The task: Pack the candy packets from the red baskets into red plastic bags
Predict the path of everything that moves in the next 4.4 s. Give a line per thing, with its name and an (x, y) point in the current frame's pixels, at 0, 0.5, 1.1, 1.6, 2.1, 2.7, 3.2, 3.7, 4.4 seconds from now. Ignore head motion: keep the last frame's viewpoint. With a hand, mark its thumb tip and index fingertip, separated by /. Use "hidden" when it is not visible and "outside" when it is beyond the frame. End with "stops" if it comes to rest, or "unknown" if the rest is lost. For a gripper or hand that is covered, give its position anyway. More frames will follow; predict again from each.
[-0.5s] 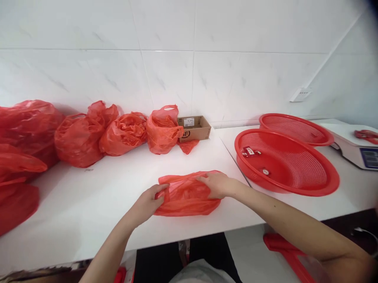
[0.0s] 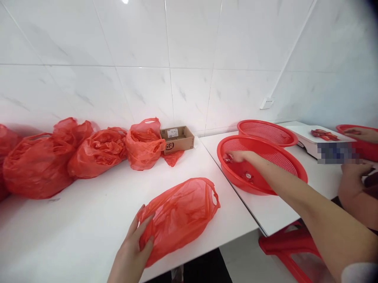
red plastic bag: (178, 218) (180, 218) (196, 222) (191, 214) (188, 215) stops
dark red candy packet with white label: hidden hidden (194, 200) (188, 208) stops
dark red candy packet with white lettering: hidden hidden hidden (223, 153) (229, 159) (197, 181) (177, 217) stops
red candy packet with round white logo: (249, 175) (249, 175) (249, 175) (249, 175) (249, 175) (249, 175) (249, 175) (232, 179) (199, 187)
left hand: (149, 234)/(153, 214) (152, 232)/(155, 216) (166, 227)/(165, 208) (165, 230)/(164, 210) (157, 233)/(158, 216) (157, 233)/(152, 212) (155, 230)/(149, 211) (153, 230)/(143, 212) (155, 234)/(147, 214)

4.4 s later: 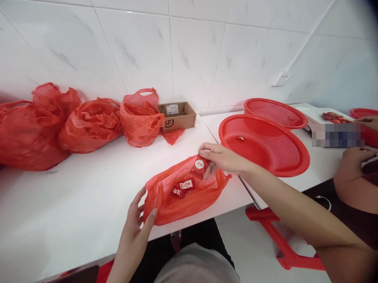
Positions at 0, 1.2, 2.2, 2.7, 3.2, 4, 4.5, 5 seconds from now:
red candy packet with round white logo: (199, 165) (178, 184) stops
red candy packet with gold print: (240, 138) hidden (170, 194) stops
red candy packet with white print: hidden hidden (195, 169) (181, 179) stops
red candy packet with pale lettering: hidden hidden hidden hidden (239, 150) (239, 145) (238, 142) (233, 125)
left hand: (154, 207)/(146, 189) (154, 211)/(148, 196) (158, 212)/(152, 194) (159, 215)/(154, 196) (158, 216)/(154, 198) (159, 214)/(156, 197) (161, 215)/(156, 198) (154, 216)/(151, 199)

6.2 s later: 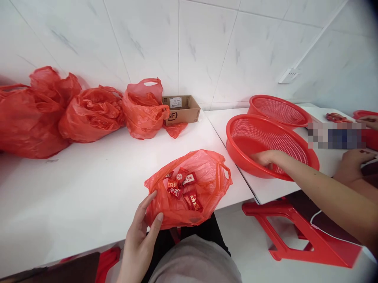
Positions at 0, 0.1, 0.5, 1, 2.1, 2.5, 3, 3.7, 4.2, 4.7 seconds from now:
red plastic bag: (188, 190) (187, 191) (187, 190) (183, 193) (81, 250) (94, 218) (134, 216) (143, 194) (155, 198) (159, 185)
red candy packet with round white logo: hidden hidden (231, 159) (183, 203) hidden hidden hidden hidden hidden hidden
left hand: (160, 211)/(155, 193) (160, 210)/(155, 193) (160, 209)/(148, 189) (153, 216)/(148, 200) unknown

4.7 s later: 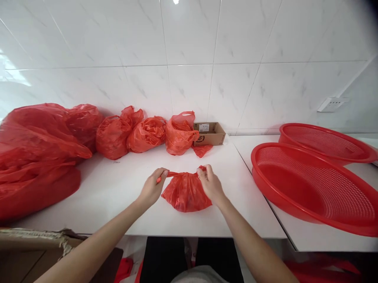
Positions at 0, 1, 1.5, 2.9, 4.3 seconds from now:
red plastic bag: (186, 192) (191, 187) (187, 184) (183, 185) (119, 164)
left hand: (167, 173)/(170, 178) (177, 175)/(176, 185) (181, 170)/(177, 170) (172, 175)/(173, 169) (191, 132)/(190, 128)
right hand: (200, 170)/(201, 174) (207, 174)/(210, 174) (194, 170)/(198, 168) (201, 165)/(205, 173) (203, 165)/(203, 165)

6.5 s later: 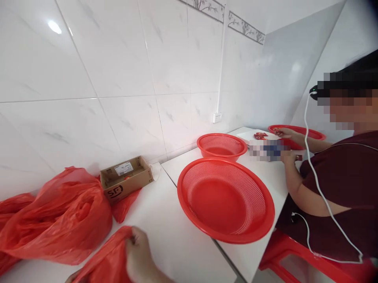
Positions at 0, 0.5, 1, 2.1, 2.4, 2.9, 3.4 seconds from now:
red plastic bag: (109, 261) (130, 271) outside outside outside (116, 281) outside
right hand: (124, 240)/(121, 244) (148, 215)/(151, 220) (127, 238)/(131, 232) (140, 228)/(144, 217) (114, 277)/(112, 272) (160, 253)/(158, 250) outside

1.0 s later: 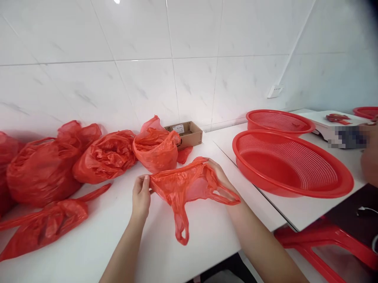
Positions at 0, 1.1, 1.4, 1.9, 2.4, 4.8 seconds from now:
red plastic bag: (186, 187) (177, 199) (174, 202) (194, 187) (196, 200) (168, 197)
right hand: (204, 164)/(203, 163) (210, 161)/(211, 157) (192, 185)/(189, 183) (221, 184)/(218, 182) (217, 201)/(211, 197) (211, 213)/(210, 197)

